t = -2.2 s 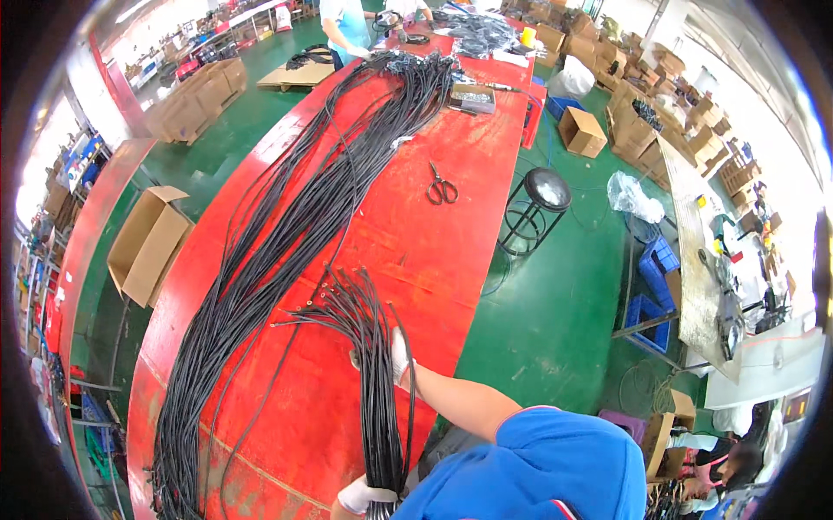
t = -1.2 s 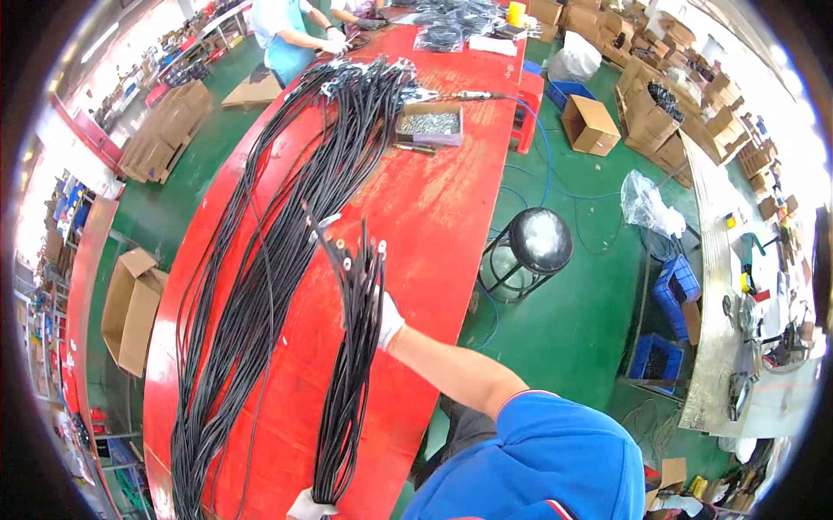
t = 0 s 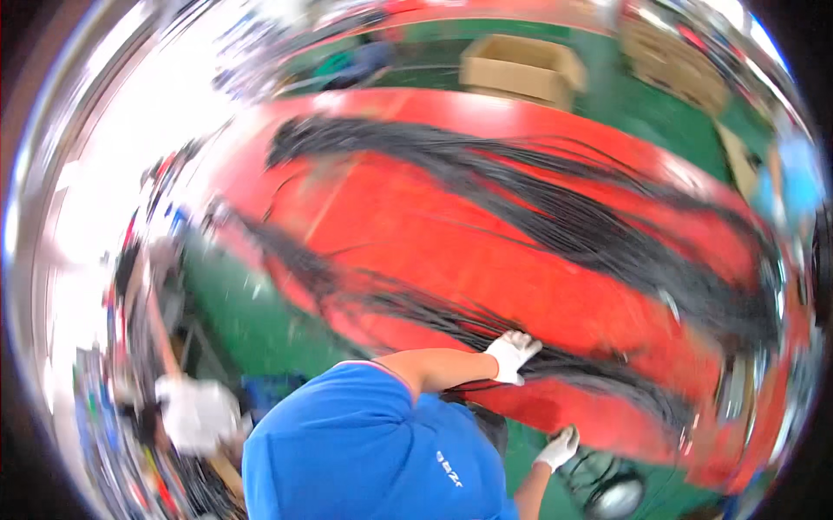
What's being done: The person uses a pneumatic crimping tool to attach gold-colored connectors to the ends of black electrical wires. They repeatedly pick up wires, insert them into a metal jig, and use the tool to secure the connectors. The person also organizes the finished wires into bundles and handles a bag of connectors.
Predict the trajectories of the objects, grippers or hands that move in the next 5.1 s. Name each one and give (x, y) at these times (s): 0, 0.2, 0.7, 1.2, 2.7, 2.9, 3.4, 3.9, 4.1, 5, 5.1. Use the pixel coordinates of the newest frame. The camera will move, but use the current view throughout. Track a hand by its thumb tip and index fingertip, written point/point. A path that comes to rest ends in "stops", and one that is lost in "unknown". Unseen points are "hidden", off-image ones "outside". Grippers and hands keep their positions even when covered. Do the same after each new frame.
smaller bundle of black wires: (449, 322) (399, 313) (398, 315) (400, 325) (445, 317) (447, 312) (573, 323) stops
left hand: (518, 382)/(535, 344) (447, 359)/(443, 334) (346, 371)/(363, 386) (332, 356)/(359, 344) (350, 268)/(357, 292) (349, 267)/(355, 292) (373, 311)/(369, 320) (377, 417)/(373, 416) (361, 417)/(357, 417) (380, 473)/(392, 476) (403, 483)/(416, 484)
right hand: (568, 426)/(568, 423) (570, 391)/(568, 387) (454, 361)/(457, 352) (464, 408)/(459, 372) (465, 410)/(483, 398) (463, 407)/(482, 400) (467, 424)/(486, 417) (517, 444)/(519, 441) (505, 401)/(505, 400) (396, 351)/(398, 350) (397, 344)/(399, 343)

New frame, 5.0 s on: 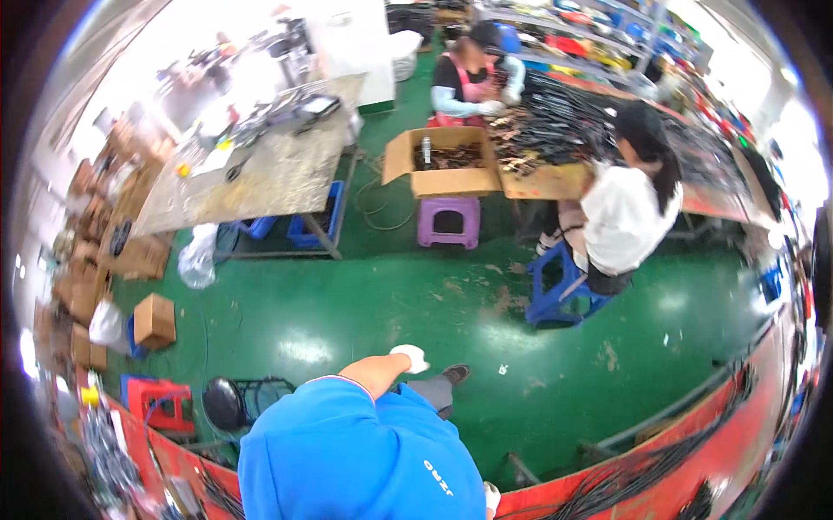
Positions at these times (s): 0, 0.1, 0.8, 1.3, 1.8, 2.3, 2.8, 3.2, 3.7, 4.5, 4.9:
left hand: (427, 369)/(416, 366) (401, 370)/(391, 369) (459, 359)/(452, 359) (433, 375)/(435, 374) (368, 375)/(367, 371) (257, 374)/(262, 382) (205, 379)/(214, 386) (190, 389)/(200, 395) (172, 391)/(181, 394) (138, 393)/(145, 394) (148, 394)/(156, 394)
right hand: (485, 481)/(485, 479) (493, 473)/(492, 472) (478, 354)/(477, 352) (389, 399)/(385, 396) (313, 396)/(316, 395) (284, 297)/(285, 298) (212, 279)/(214, 281) (181, 294)/(184, 295) (156, 329)/(160, 328) (136, 356)/(140, 355) (131, 363)/(134, 363)

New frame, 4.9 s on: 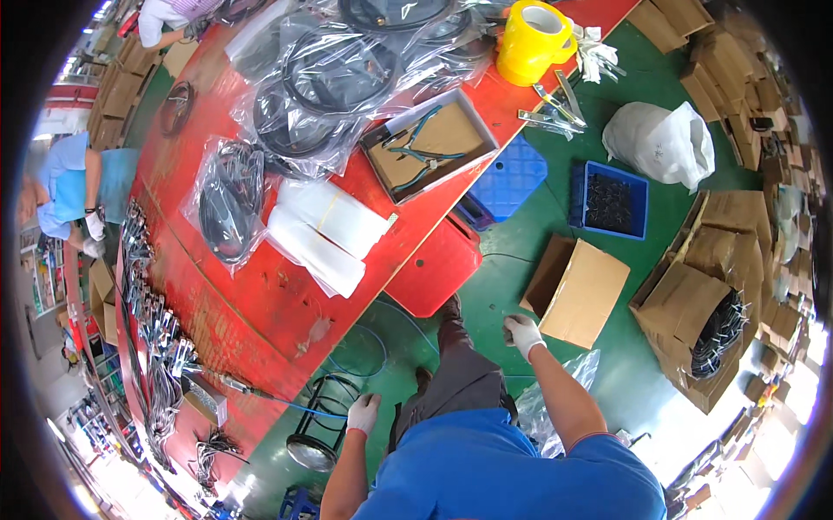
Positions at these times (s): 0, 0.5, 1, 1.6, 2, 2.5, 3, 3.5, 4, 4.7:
left hand: (376, 395)/(373, 397) (378, 373)/(375, 370) (349, 394)/(351, 393) (447, 447)/(453, 446) (379, 460)/(383, 454) (423, 461)/(431, 455) (446, 463)/(455, 455) (415, 489)/(422, 482) (404, 487)/(412, 481) (334, 512)/(342, 507)
right hand: (506, 320)/(503, 321) (519, 331)/(515, 332) (493, 301)/(494, 302) (396, 307)/(399, 308) (405, 355)/(409, 347) (386, 321)/(387, 320) (360, 355)/(362, 351) (331, 412)/(333, 407) (316, 451)/(317, 448) (274, 487)/(275, 483)

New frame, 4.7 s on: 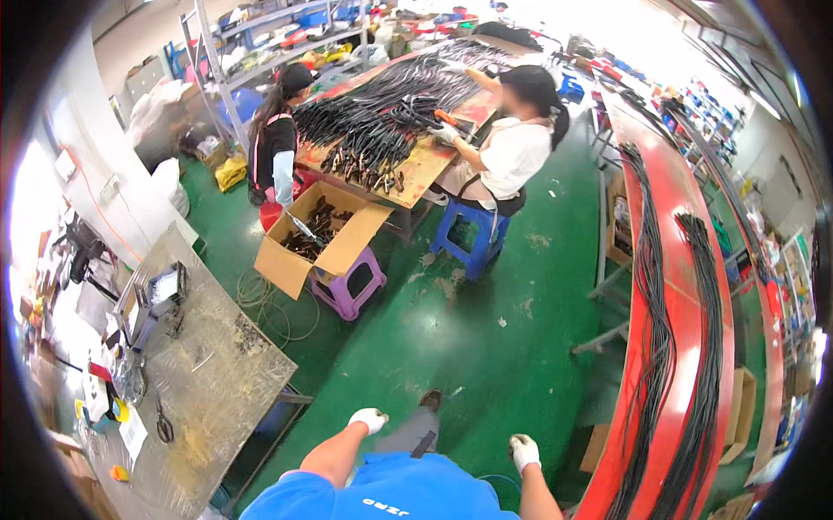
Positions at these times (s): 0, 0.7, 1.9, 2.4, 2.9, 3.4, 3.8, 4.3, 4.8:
left hand: (389, 417)/(379, 419) (537, 280)/(526, 287) (578, 76)/(570, 70) (497, 75)/(494, 76) (429, 55)/(424, 60) (503, 100)/(497, 101) (521, 91)/(517, 94) (497, 71)/(493, 74) (476, 42)/(470, 44)
right hand: (512, 438)/(510, 438) (581, 365)/(578, 369) (591, 175)/(589, 176) (584, 131)/(582, 132) (574, 129)/(574, 131) (581, 140)/(582, 145) (572, 120)/(573, 121) (561, 100)/(561, 102) (560, 97)/(559, 98)

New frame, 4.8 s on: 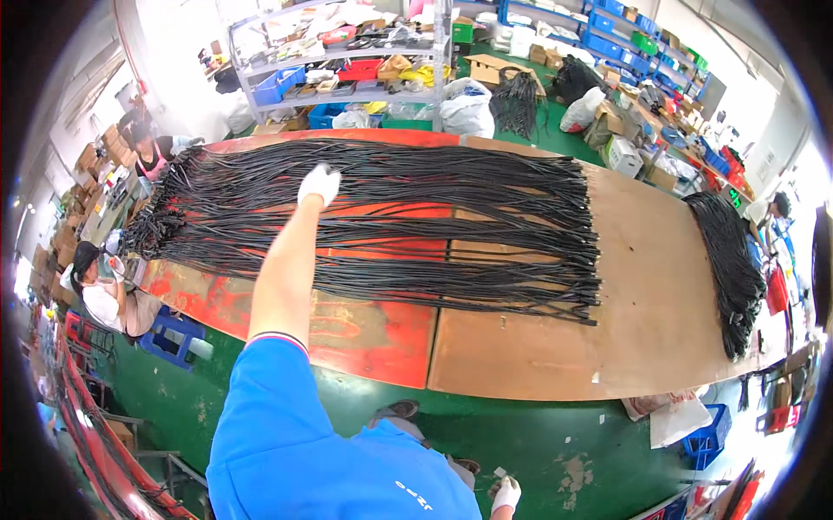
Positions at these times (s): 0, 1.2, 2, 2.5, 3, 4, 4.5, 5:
left hand: (331, 176)/(322, 173) (636, 464)/(630, 460) (681, 483)/(680, 480) outside outside (677, 517)/outside (681, 511)/(674, 516) (692, 506)/(686, 509)
right hand: (504, 477)/(503, 476) outside outside (615, 451)/(614, 444) (658, 477)/(650, 475) (675, 421)/(670, 418) (682, 421)/(676, 419) (695, 430)/(686, 430)

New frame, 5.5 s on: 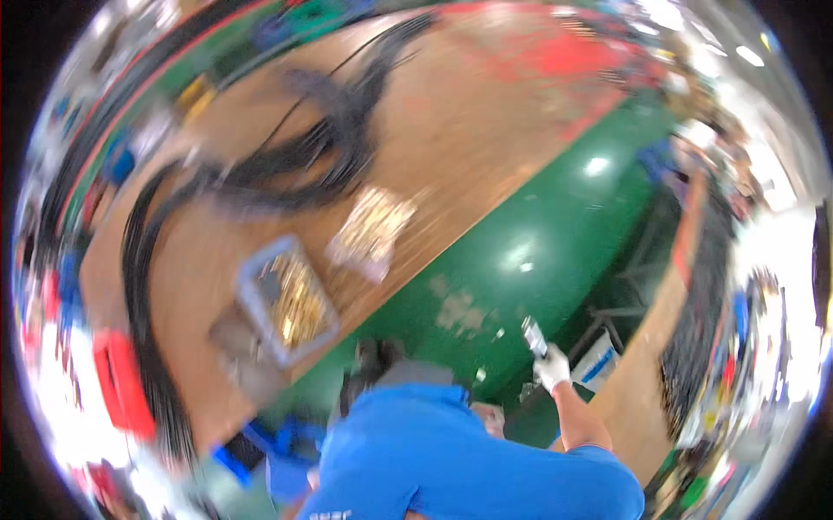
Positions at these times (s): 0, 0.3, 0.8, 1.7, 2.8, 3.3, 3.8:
pneumatic crimping tool: (535, 339) (429, 262) (306, 291) (291, 311) stops
left hand: (328, 459)/(321, 457) (320, 469)/(311, 466) (309, 482)/(305, 480) (262, 374)/(260, 365) (278, 356)/(276, 350) (264, 362)/(261, 355) (270, 353)/(266, 346)
right hand: (537, 362)/(539, 351) (450, 283)/(452, 269) (333, 300)/(335, 289) (314, 300)/(319, 286) (364, 263)/(364, 259) (357, 260)/(358, 259) (359, 240)/(362, 241)

